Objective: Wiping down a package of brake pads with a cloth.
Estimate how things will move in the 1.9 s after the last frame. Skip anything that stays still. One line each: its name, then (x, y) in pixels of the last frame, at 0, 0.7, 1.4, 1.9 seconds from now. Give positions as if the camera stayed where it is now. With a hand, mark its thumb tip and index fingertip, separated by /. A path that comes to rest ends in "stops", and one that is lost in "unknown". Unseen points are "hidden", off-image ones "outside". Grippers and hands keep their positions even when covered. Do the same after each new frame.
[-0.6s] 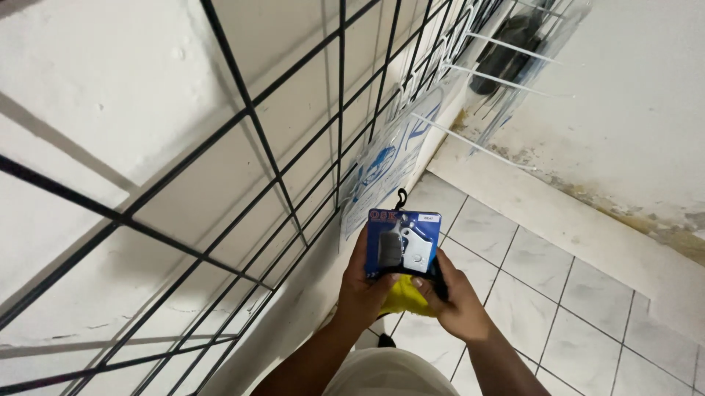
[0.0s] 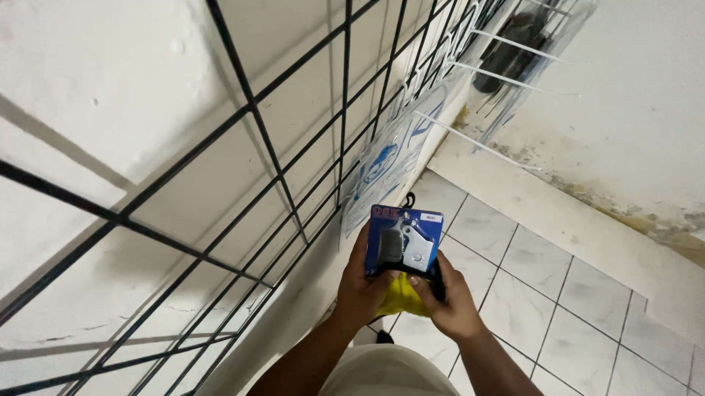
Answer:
left hand: (394, 278)/(377, 225) (398, 281)/(380, 230) (395, 276)/(390, 258) (386, 278)/(384, 236)
right hand: (411, 282)/(413, 255) (409, 290)/(414, 259) (409, 284)/(412, 256) (420, 279)/(429, 240)

